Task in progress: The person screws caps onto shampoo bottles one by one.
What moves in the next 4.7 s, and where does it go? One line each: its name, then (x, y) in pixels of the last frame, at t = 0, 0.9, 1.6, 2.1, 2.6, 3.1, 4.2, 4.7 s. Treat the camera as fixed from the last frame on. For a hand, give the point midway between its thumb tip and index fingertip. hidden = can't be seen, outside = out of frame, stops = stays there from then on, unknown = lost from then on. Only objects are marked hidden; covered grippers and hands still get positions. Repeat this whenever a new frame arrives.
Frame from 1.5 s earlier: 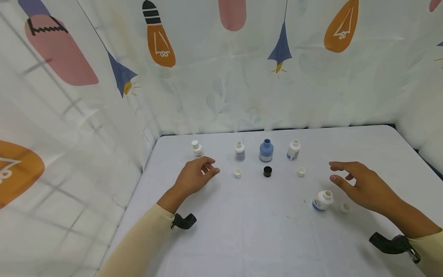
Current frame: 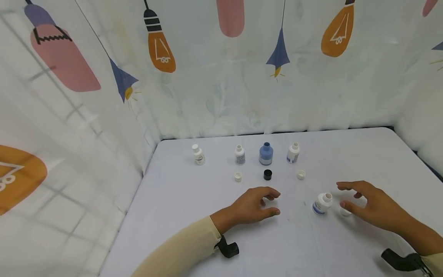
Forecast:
white screw cap: (345, 211) (345, 211) (345, 211) (345, 206) (344, 202) (343, 198) (343, 198) (340, 197)
left hand: (274, 205) (285, 207) (293, 206) (299, 207) (305, 206) (311, 206) (318, 207) (320, 206)
right hand: (334, 195) (336, 209) (340, 215) (338, 210) (338, 207) (337, 203) stops

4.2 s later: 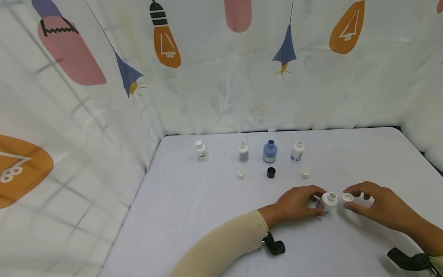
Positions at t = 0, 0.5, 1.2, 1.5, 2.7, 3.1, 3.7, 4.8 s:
white bottle with blue label: (327, 202) (328, 202) (329, 202) (329, 201) (328, 201) (323, 201) (313, 202) (300, 203)
white screw cap: (347, 198) (345, 197) (342, 196) (341, 196) (341, 195) (338, 194) (326, 194) (308, 196)
left hand: (322, 206) (324, 205) (325, 205) (325, 205) (323, 205) (319, 204) (308, 204) (295, 206)
right hand: (341, 203) (340, 203) (337, 203) (335, 203) (334, 201) (330, 200) (319, 199) (302, 200)

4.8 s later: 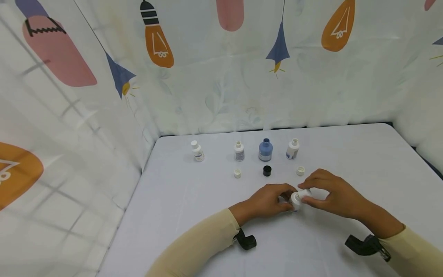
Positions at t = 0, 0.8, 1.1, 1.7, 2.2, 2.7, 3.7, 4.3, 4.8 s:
right hand: (298, 198) (288, 198) (289, 199) (293, 195) (293, 198) (294, 197) (294, 200) (293, 198) (292, 196)

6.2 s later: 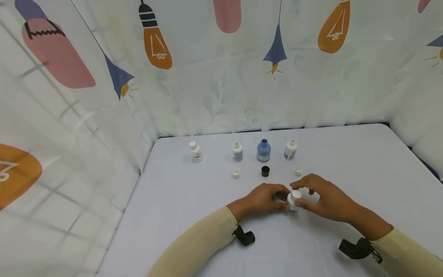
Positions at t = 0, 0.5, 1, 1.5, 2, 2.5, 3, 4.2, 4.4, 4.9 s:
white bottle with blue label: (293, 202) (293, 203) (292, 203) (292, 203) (292, 203) (293, 203) (292, 203) (291, 199) (289, 197) (274, 188)
white screw cap: (296, 195) (296, 195) (296, 196) (297, 194) (296, 195) (297, 195) (296, 195) (294, 191) (291, 189) (276, 180)
left hand: (285, 205) (285, 205) (285, 205) (285, 205) (285, 205) (285, 205) (285, 205) (286, 202) (282, 201) (269, 193)

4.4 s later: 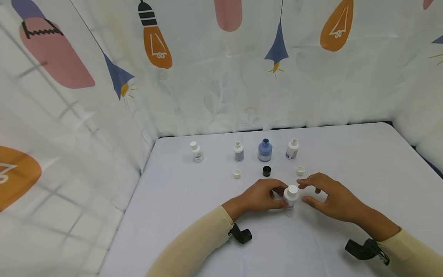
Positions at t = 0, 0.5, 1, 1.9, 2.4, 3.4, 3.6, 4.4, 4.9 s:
white bottle with blue label: (291, 197) (276, 188) (264, 181) (242, 174) (228, 169) (209, 167) (205, 168) (196, 165) (194, 165)
white screw cap: (293, 189) (277, 180) (265, 172) (241, 166) (226, 160) (207, 159) (201, 159) (191, 158) (189, 157)
left hand: (284, 201) (270, 193) (259, 185) (237, 179) (222, 174) (203, 172) (199, 172) (189, 170) (186, 168)

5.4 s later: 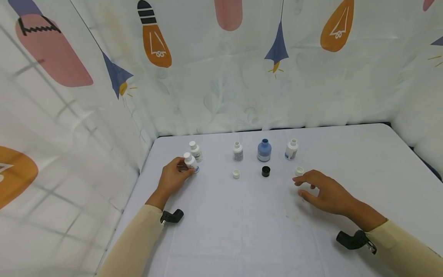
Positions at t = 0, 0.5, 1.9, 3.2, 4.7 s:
left hand: (183, 166) (183, 165) (202, 175) (221, 160) (227, 154)
right hand: (291, 189) (292, 189) (283, 183) (255, 174) (231, 174)

